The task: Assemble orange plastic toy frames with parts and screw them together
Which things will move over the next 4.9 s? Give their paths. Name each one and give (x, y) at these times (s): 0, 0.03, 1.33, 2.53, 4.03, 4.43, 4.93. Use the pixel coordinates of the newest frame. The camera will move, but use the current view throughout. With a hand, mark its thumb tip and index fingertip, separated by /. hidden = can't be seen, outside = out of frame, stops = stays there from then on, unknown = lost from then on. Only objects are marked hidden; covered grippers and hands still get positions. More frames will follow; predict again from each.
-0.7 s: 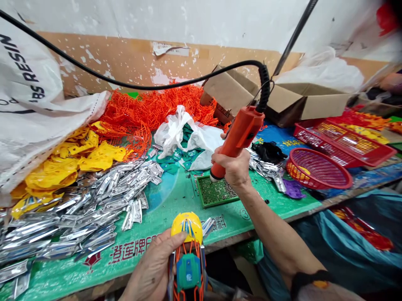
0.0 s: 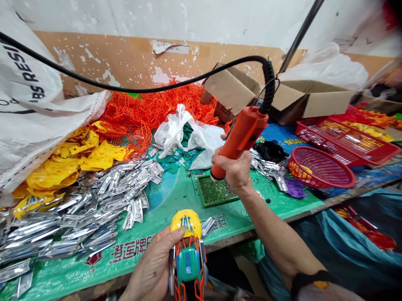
orange toy car body with yellow hood and teal roof: (187, 256) (188, 256) (191, 261) (191, 259) (191, 245) (189, 242) (189, 243)
red electric screwdriver: (239, 140) (239, 140) (254, 169) (257, 166) (234, 144) (251, 138) (259, 163)
left hand: (191, 229)/(192, 228) (191, 229)/(192, 228) (192, 229)/(195, 232) (194, 227)/(195, 230) (189, 218)/(193, 219) (187, 217)/(190, 216) (184, 217)/(189, 217)
right hand: (214, 157)/(219, 136) (214, 157)/(219, 136) (204, 195)/(217, 151) (199, 201)/(201, 181) (209, 158)/(215, 138) (218, 157)/(221, 158) (208, 192)/(220, 154)

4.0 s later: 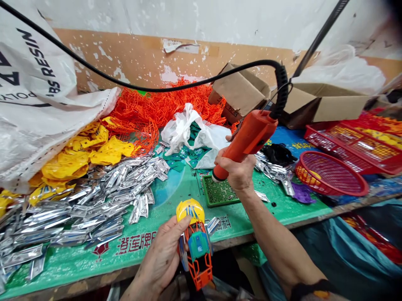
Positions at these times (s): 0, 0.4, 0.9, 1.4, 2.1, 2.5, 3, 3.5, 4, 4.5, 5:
red electric screwdriver: (245, 144) (264, 138) (279, 162) (268, 162) (261, 168) (252, 170) (265, 140) (256, 143) (253, 145) (286, 137) (262, 159)
left hand: (195, 215)/(198, 217) (193, 214)/(195, 214) (190, 214)/(194, 215) (189, 214)/(192, 214) (190, 215)/(193, 214) (189, 216)/(190, 218) (194, 218)/(197, 223) (195, 217)/(198, 222) (191, 215)/(198, 217) (188, 213)/(191, 213) (186, 214)/(193, 214)
right hand: (217, 157)/(224, 137) (227, 156)/(230, 158) (219, 190)/(231, 153) (212, 191)/(223, 158) (207, 196)/(211, 180) (199, 202)/(204, 186) (229, 157)/(235, 158) (224, 158)/(229, 157) (223, 158)/(228, 157) (236, 165)/(243, 154) (206, 194)/(215, 156)

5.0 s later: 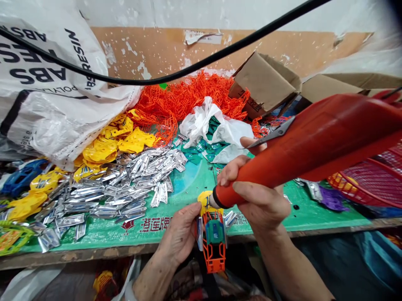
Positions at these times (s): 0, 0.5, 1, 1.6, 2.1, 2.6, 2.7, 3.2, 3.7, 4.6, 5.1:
orange toy car body with yellow hood and teal roof: (213, 230) (214, 229) (214, 230) (210, 233) (192, 260) outside outside outside outside hidden hidden
red electric screwdriver: (301, 150) (293, 154) (296, 153) (299, 158) (248, 181) (199, 203) (189, 199) hidden hidden (253, 159) (296, 135)
left hand: (204, 204)/(209, 205) (204, 203)/(209, 206) (205, 205)/(209, 207) (203, 205)/(206, 208) (183, 226)/(185, 236) (123, 268)/(135, 265) (102, 280)/(117, 267) (70, 299)/(86, 286) outside (99, 162)/(104, 166) (126, 171)/(127, 176)
right hand: (233, 183)/(244, 146) (229, 184)/(239, 153) (223, 189)/(234, 181) (219, 190)/(226, 181) unknown

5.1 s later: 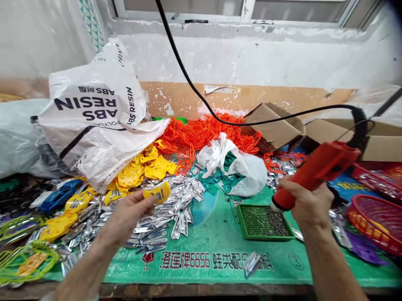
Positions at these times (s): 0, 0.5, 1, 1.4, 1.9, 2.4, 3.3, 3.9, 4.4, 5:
red electric screwdriver: (312, 174) (302, 173) (330, 161) (338, 139) stops
yellow plastic hood piece: (158, 192) (198, 208) stops
orange plastic lattice frame: hidden hidden hidden (180, 205) (190, 221) (193, 216) (199, 238) (208, 239) (204, 235) (211, 240)
teal plastic roof piece: hidden hidden hidden hidden hidden (219, 193) (211, 243) (229, 238) (216, 241) (229, 237)
left hand: (158, 197)/(156, 202) (190, 201)/(189, 194) (186, 168)/(183, 169) (177, 199)/(182, 200) (184, 215)/(192, 216) (196, 223)/(195, 218) (214, 242)/(208, 252) (209, 232)/(212, 229) (211, 233)/(214, 227) (213, 234)/(217, 231)
right hand: (279, 178)/(290, 176) (272, 180)/(276, 180) (289, 177)/(334, 162) (216, 180)/(218, 178) (219, 183)/(218, 177) (221, 194)/(215, 183) (217, 255)/(214, 252) (225, 246)/(223, 229) (215, 249)/(209, 230) (221, 243)/(223, 228)

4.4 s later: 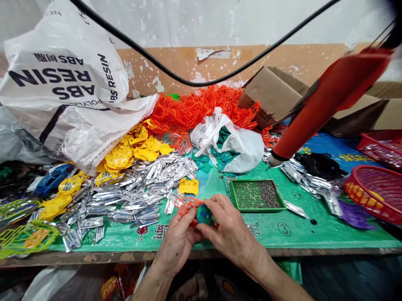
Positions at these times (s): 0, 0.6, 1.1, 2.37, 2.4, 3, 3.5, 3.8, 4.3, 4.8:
red electric screwdriver: (323, 105) (323, 105) (323, 105) (323, 105) (323, 105) (326, 85) (301, 103) (301, 136) (296, 147) (297, 146)
orange plastic lattice frame: (191, 210) (198, 214) (195, 211) (204, 222) (205, 222) (207, 225) (217, 224) stops
teal plastic roof piece: (204, 215) (216, 210) (207, 216) (205, 219) (205, 220) (208, 222) (219, 223) stops
left hand: (198, 208)/(202, 202) (200, 209)/(205, 206) (200, 211)/(204, 207) (209, 221)/(204, 214) (209, 221)/(204, 214) (216, 223)/(209, 215) (227, 223)/(219, 213) (226, 221)/(220, 214) stops
right hand: (203, 221)/(197, 206) (208, 217)/(211, 203) (201, 222)/(202, 206) (266, 200)/(285, 183) (282, 193)/(308, 177) (291, 112)/(308, 94) (254, 133)/(261, 119) (258, 153)/(265, 145) (258, 157)/(265, 156) (258, 158)/(265, 160)

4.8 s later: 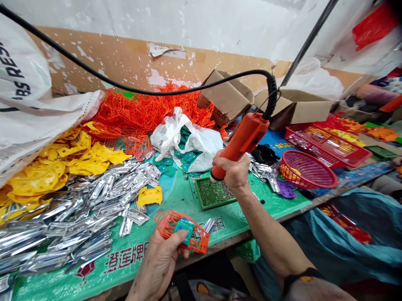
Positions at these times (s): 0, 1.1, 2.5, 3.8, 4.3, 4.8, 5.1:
red electric screwdriver: (239, 144) (247, 171) (248, 189) (248, 144) (245, 146) (266, 141) (256, 174)
right hand: (214, 158)/(220, 158) (219, 188)/(229, 163) (191, 219)/(197, 192) (219, 160)/(224, 161) (217, 160)/(225, 153) (229, 163)/(237, 157) (216, 197)/(229, 168)

